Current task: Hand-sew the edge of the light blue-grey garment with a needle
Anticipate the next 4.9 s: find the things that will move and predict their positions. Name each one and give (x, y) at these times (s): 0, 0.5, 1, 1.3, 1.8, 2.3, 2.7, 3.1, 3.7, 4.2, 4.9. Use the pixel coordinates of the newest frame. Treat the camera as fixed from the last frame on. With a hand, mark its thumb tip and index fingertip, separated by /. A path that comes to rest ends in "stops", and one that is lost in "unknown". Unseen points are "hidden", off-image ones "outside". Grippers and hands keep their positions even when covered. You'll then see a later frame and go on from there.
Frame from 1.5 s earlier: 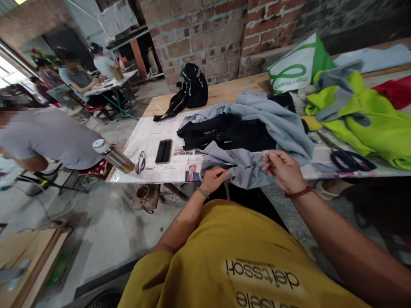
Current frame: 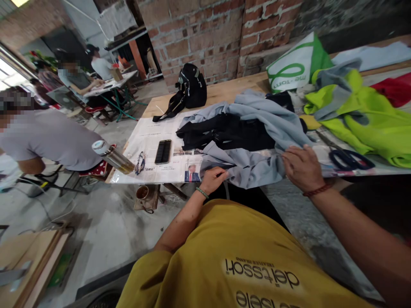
sewing needle with thread: (281, 154) (257, 166) (228, 185) (231, 181) (231, 179) (229, 179) hidden hidden hidden (233, 167) (230, 175)
right hand: (283, 159)/(278, 157) (260, 170)/(255, 168) (232, 190)/(226, 190) (233, 185)/(227, 184) (233, 183)/(228, 182) (231, 181)/(229, 187) (229, 181)/(228, 186) (229, 181)/(233, 188) (230, 180)/(231, 178) (236, 167)/(234, 172) (232, 176)/(228, 176)

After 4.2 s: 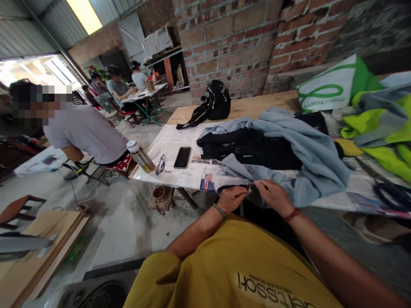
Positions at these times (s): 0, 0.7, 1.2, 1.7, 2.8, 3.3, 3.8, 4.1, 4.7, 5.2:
light blue-grey garment: (306, 158) (309, 159) (313, 160) (313, 161) (309, 152) (304, 148) (312, 150) (322, 153) (325, 151) (317, 148)
sewing needle with thread: (253, 182) (249, 190) (251, 189) (251, 189) (285, 165) (307, 160) (313, 161) hidden hidden hidden
left hand: (245, 194)/(250, 193) (245, 194)/(250, 193) (245, 194)/(250, 193) (248, 195)/(253, 195) (246, 194)/(248, 194) (246, 194)/(249, 194) (247, 193)/(250, 194) (249, 191)/(251, 192) (240, 177)/(243, 177) (237, 177)/(240, 177)
right hand: (256, 183)/(253, 188) (251, 192)/(247, 191) (254, 192)/(250, 194) (254, 190)/(249, 193) (293, 164)/(286, 163) (308, 164)/(302, 159) (311, 166)/(305, 164) (313, 165)/(306, 165) (314, 166)/(306, 165) (310, 166)/(304, 166)

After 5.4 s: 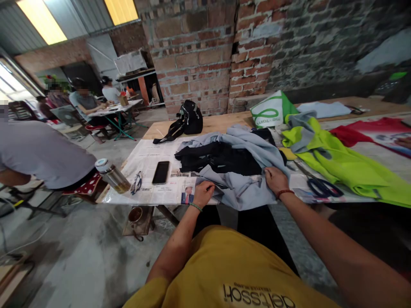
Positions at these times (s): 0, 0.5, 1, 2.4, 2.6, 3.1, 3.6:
light blue-grey garment: (263, 157) (274, 157) (276, 156) (262, 160) stops
sewing needle with thread: hidden hidden hidden (234, 178) (245, 174) (248, 170) (238, 171)
left hand: (213, 186)/(216, 186) (217, 186)/(220, 186) (218, 186)/(220, 185) (216, 182)/(218, 183) (221, 188)/(223, 187) stops
right hand: (265, 170)/(261, 170) (269, 169)/(265, 170) (270, 169)/(266, 170) (237, 180)/(233, 179) (245, 178)/(241, 176) (252, 171)/(247, 171) (240, 171)/(235, 166)

